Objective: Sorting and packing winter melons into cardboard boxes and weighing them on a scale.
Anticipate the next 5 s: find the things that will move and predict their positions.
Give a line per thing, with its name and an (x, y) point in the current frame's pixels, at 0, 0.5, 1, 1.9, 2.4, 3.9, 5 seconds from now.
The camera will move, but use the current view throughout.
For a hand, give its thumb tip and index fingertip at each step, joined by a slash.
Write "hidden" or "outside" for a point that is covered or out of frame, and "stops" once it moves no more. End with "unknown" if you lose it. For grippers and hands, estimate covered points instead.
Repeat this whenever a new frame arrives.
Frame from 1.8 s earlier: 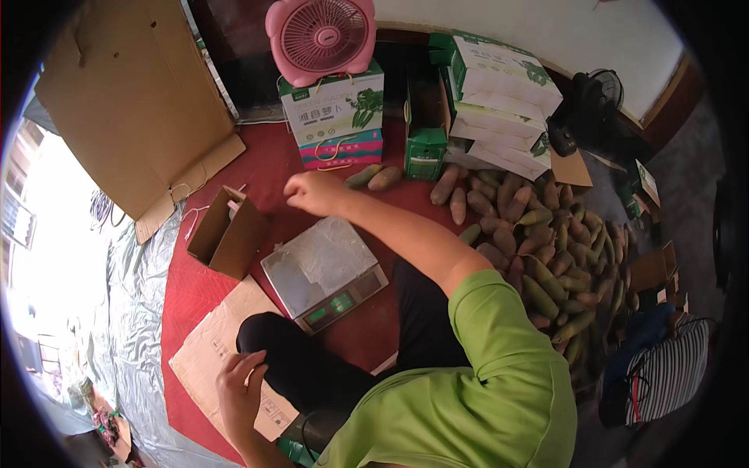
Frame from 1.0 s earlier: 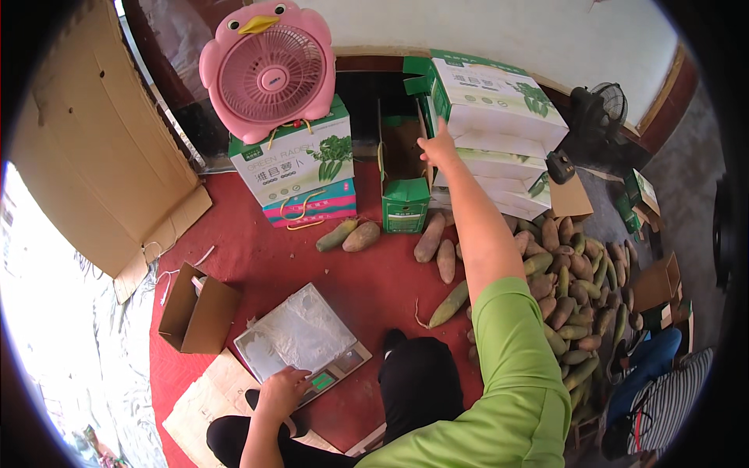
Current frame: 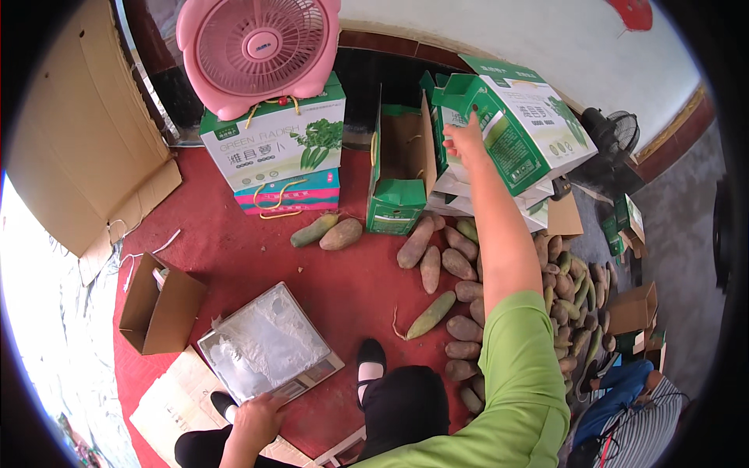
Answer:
green and white cardboard gift box with yellow handles: (518, 126) (516, 127) (565, 139) (228, 398) (231, 399) (267, 397) (230, 419)
long green radish: hidden hidden hidden hidden hidden (433, 345) (268, 402)
left hand: (287, 415)/(285, 402) (290, 416)/(287, 404) (285, 418)/(284, 410) (213, 428)/(202, 419) (218, 424)/(218, 419) (227, 435)/(226, 425) (235, 430)/(233, 426)
right hand: (445, 127)/(465, 112) (448, 111)/(462, 107) (573, 150)/(572, 147) (391, 311)/(369, 288) (324, 299)/(317, 300) (473, 350)/(466, 352) (278, 331)/(271, 326)

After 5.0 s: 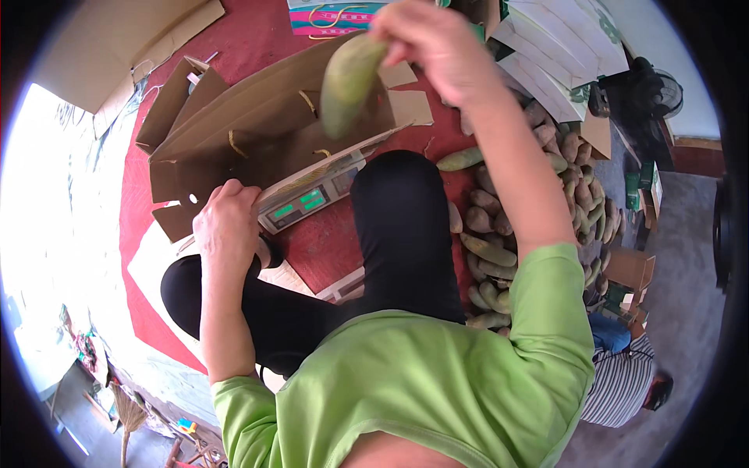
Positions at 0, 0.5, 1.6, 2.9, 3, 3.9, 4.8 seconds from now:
green and white cardboard gift box with yellow handles: (275, 135) (276, 147) (305, 135) (285, 131) (283, 130) (308, 134) (299, 122)
long green radish: (349, 82) (308, 151) stops
short brownish radish: (450, 214) (450, 214) (451, 216) (334, 123) hidden hidden (345, 119)
green radish with thin root: hidden hidden hidden hidden hidden (485, 202) (453, 186)
left hand: (256, 198)/(255, 196) (247, 199)/(249, 191) (252, 213)/(258, 193) (256, 204)/(262, 191) (254, 205)/(261, 189) (247, 196)/(247, 188) (243, 208)/(248, 191)
right hand: (386, 15)/(368, 25) (282, 132)/(279, 134) (441, 225)/(456, 205) (347, 132)/(324, 104) (330, 119)/(310, 87) (458, 249)/(457, 247) (474, 175)/(482, 173)

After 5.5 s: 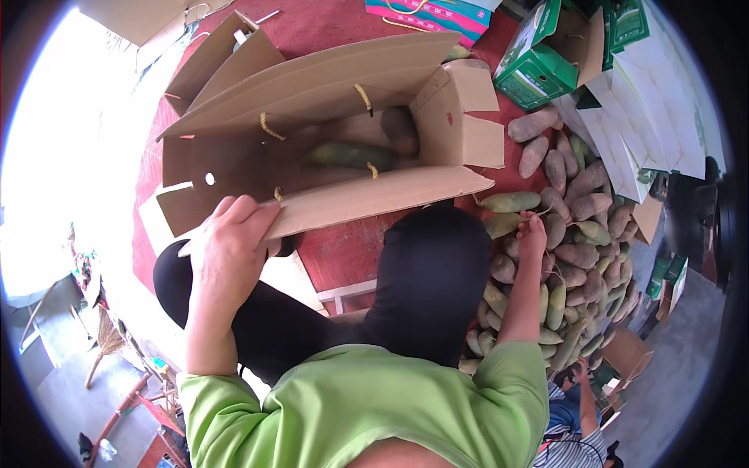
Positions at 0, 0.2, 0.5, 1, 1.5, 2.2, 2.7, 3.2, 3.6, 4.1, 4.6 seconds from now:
green and white cardboard gift box with yellow handles: (328, 140) (321, 144) (311, 147) (282, 147) (322, 138) (331, 128) (338, 127) (317, 143) (300, 142) (319, 139) (332, 132)
green radish with thin root: (501, 225) (509, 221) (592, 213) (311, 124) (334, 130) (334, 130) (334, 130) (334, 130) (334, 130) hidden hidden
long green radish: (496, 297) (496, 297) (496, 297) (496, 297) (496, 297) (496, 297) (489, 292) (530, 243) (409, 120) (316, 159) (316, 159)
left hand: (274, 238)/(273, 212) (269, 228)/(277, 208) (272, 223)/(280, 206) (272, 224)/(275, 218) (263, 210)/(265, 198) (248, 190)/(239, 191) (253, 208)/(263, 192) (265, 228)/(276, 208) (266, 229)/(279, 206) (257, 207)/(266, 193) (249, 193)/(247, 186)
right hand: (534, 216)/(529, 213) (538, 222)/(531, 222) (656, 235)/(646, 225) (256, 99)/(262, 114) (437, 68)/(430, 52) (458, 304)/(460, 301) (497, 310)/(505, 297) (524, 283)/(543, 258) (483, 159)/(471, 97) (309, 133)/(310, 90) (493, 288)/(491, 286)

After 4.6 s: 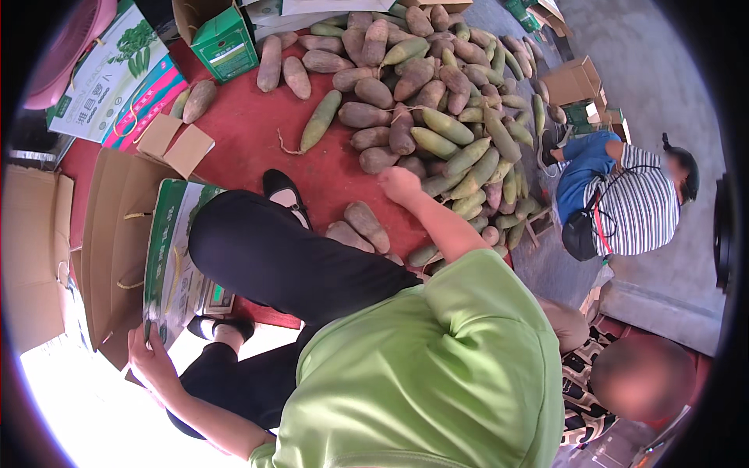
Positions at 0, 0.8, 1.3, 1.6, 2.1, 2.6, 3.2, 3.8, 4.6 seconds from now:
green and white cardboard gift box with yellow handles: (146, 252) (152, 246) (143, 242) (137, 262) (135, 270) (143, 246) (146, 250) (151, 244) (132, 273)
long gray-green radish: (468, 158) (476, 153) (485, 151) (447, 81) (131, 199) hidden hidden hidden (148, 235)
plump green radish with thin root: (481, 171) (481, 171) (481, 171) (481, 171) (481, 171) (481, 171) (481, 171) (483, 170) (387, 110)
left hand: (150, 327)/(148, 326) (149, 324)/(148, 327) (157, 332)/(152, 324) (158, 328)/(156, 322) (183, 341)/(162, 316) (152, 330)/(150, 319) (144, 322)/(139, 317) (142, 322)/(140, 322) (163, 331)/(151, 316)
right hand: (384, 182)/(383, 182) (452, 172)/(455, 165) (497, 147)/(503, 142) (481, 78)/(484, 69) (136, 163)/(132, 150) (251, 132)/(250, 127) (451, 176)/(452, 173) (466, 181)/(478, 187) (386, 135)/(389, 118)

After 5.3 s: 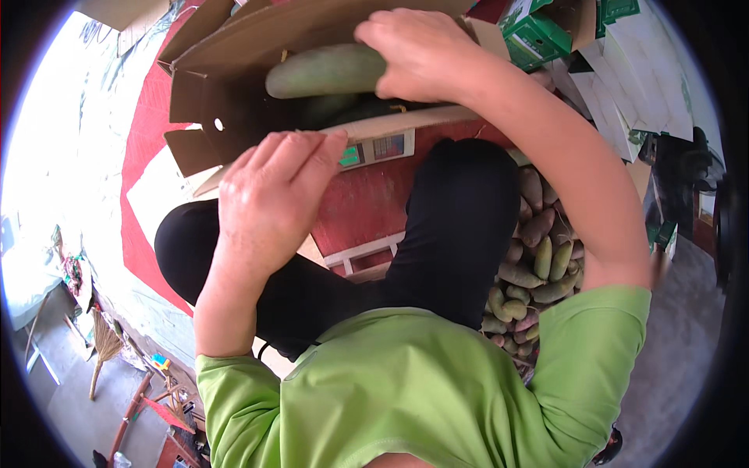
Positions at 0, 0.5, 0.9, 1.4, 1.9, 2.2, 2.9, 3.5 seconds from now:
green and white cardboard gift box with yellow handles: (310, 82) (359, 101) (375, 97) (359, 96) (367, 103) (363, 85) (336, 91) (344, 113)
long dusty green radish: (520, 276) (520, 276) (520, 276) (520, 276) (524, 273) (532, 247) (598, 62) hidden
left hand: (327, 168)/(337, 137) (282, 134)/(298, 103) (275, 107)/(288, 78) (265, 104)/(276, 81) (293, 109)/(288, 87) (321, 149)/(316, 127) (319, 140)/(319, 119) (320, 132)/(310, 108)
right hand: (388, 66)/(374, 36) (550, 96)/(545, 81) (496, 236)/(499, 230) (503, 269)/(502, 260) (501, 266)/(500, 257) (524, 253)/(536, 234) (662, 101)/(668, 72) (542, 146)/(544, 135)

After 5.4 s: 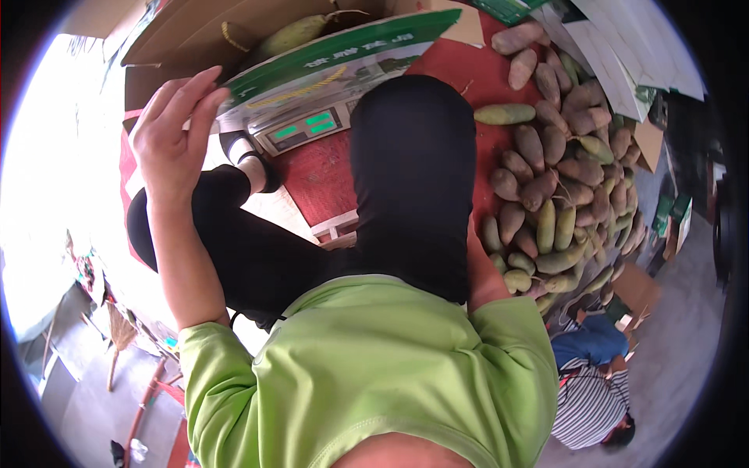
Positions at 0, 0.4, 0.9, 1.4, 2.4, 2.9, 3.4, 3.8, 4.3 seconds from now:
green and white cardboard gift box with yellow handles: (298, 53) (252, 46) (248, 36) (239, 47) (254, 63) (254, 63) (242, 49) (265, 33) (212, 48)
thick brownish radish: hidden hidden (495, 124) outside (308, 57) stops
left hand: (215, 95)/(210, 77) (212, 129)/(207, 114) (222, 131)/(211, 110) (220, 122)/(210, 104) (156, 105)/(149, 86) (99, 128)/(109, 116) (156, 103)/(167, 100) (165, 103)/(179, 100) (150, 115)/(160, 110)
right hand: (441, 210)/(454, 202) (446, 192)/(462, 186) (474, 135)/(496, 121) outside outside (481, 14)/(473, 10) outside outside outside

